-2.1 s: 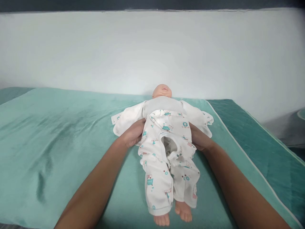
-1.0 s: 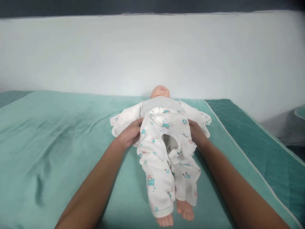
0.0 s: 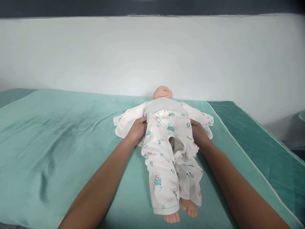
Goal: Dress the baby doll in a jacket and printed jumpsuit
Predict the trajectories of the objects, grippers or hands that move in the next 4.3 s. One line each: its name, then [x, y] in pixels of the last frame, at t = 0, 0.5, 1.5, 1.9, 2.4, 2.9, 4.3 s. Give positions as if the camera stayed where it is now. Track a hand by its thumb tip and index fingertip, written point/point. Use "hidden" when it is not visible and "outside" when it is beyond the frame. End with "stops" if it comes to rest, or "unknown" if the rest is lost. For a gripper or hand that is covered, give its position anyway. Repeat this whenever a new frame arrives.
white printed baby pants: [169, 156] [169, 156] [167, 156] [166, 156] [165, 146] [166, 144] [167, 146]
left hand: [153, 126]/[155, 123] [149, 125]/[150, 122] [151, 113]/[152, 110] [152, 110]/[153, 112] [149, 102]/[148, 105] [153, 104]/[153, 107] [151, 100]/[149, 103]
right hand: [178, 125]/[176, 122] [178, 127]/[177, 125] [185, 118]/[183, 117] [177, 118]/[176, 115] [170, 103]/[173, 107] [174, 105]/[176, 110] [175, 102]/[177, 106]

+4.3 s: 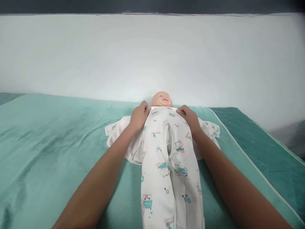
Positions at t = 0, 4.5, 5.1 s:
white printed baby pants: [169, 164] [169, 172] [171, 170]
left hand: [150, 109]/[148, 112] [152, 128]/[155, 131] [153, 132]/[153, 133]
right hand: [177, 111]/[180, 115] [179, 134]/[179, 131] [181, 133]/[179, 131]

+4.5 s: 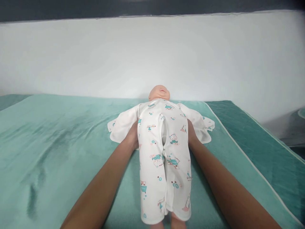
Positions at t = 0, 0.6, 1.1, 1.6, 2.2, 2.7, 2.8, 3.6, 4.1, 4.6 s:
left hand: [149, 120]/[151, 122] [150, 123]/[150, 124] [150, 123]/[149, 124] [143, 112]/[153, 116] [142, 114]/[145, 118] [148, 118]/[147, 119] [148, 119]/[147, 121] [152, 122]/[149, 126] [147, 185]/[147, 183] [148, 224]/[158, 227]
right hand: [173, 125]/[173, 122] [174, 124]/[173, 122] [176, 122]/[173, 121] [175, 123]/[171, 117] [182, 118]/[181, 113] [177, 120]/[176, 115] [175, 121]/[177, 119] [172, 127]/[174, 133] [187, 196]/[187, 198] [195, 224]/[191, 224]

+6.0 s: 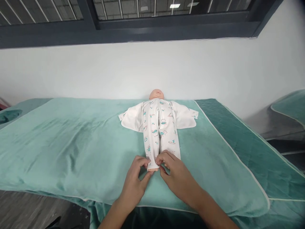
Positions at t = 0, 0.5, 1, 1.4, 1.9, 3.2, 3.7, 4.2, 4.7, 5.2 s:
left hand: [151, 169]/[152, 165] [142, 172]/[146, 166] [162, 166]/[169, 160] [164, 162]/[169, 163] [164, 161]/[170, 159] [154, 174]/[163, 172] [144, 112]/[145, 111] [148, 100]/[147, 105] [146, 100]/[144, 103] [147, 101]/[151, 102]
right hand: [164, 167]/[158, 167] [169, 172]/[159, 168] [176, 165]/[174, 165] [181, 165]/[181, 168] [177, 159]/[178, 164] [180, 150]/[178, 151] [164, 108]/[164, 102] [161, 98]/[163, 102] [164, 99]/[165, 102] [163, 99]/[161, 101]

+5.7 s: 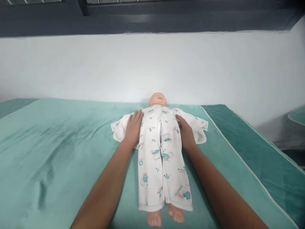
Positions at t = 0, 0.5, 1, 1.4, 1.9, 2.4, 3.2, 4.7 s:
white printed baby jacket: [122, 128] [130, 126] [129, 126] [130, 127] [129, 128] [131, 125] [157, 130] [158, 133]
left hand: [142, 124]/[146, 113] [150, 148]/[155, 138] [155, 150]/[156, 140] [150, 152]/[150, 149] [146, 151]/[144, 157] [132, 133]/[133, 136] [120, 133]/[117, 135] [137, 153]/[139, 154]
right hand: [176, 123]/[175, 115] [175, 148]/[169, 145] [174, 151]/[166, 148] [174, 154]/[167, 153] [183, 154]/[183, 162] [200, 134]/[203, 132] [180, 115]/[180, 118] [169, 114]/[165, 114]

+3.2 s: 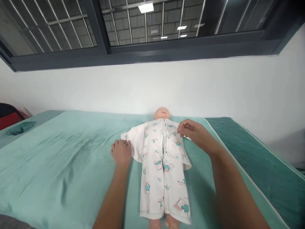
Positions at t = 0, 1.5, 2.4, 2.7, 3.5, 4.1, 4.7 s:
left hand: [128, 142]/[126, 143] [143, 160]/[144, 161] [156, 121]/[158, 123] [160, 118]/[163, 121] [160, 118]/[160, 119] [162, 117]/[162, 118] [163, 120]/[162, 117]
right hand: [179, 128]/[179, 130] [171, 126]/[168, 126] [167, 126]/[164, 122] [167, 125]/[164, 121] [165, 119]/[162, 123] [163, 120]/[162, 119] [162, 123]/[163, 120]

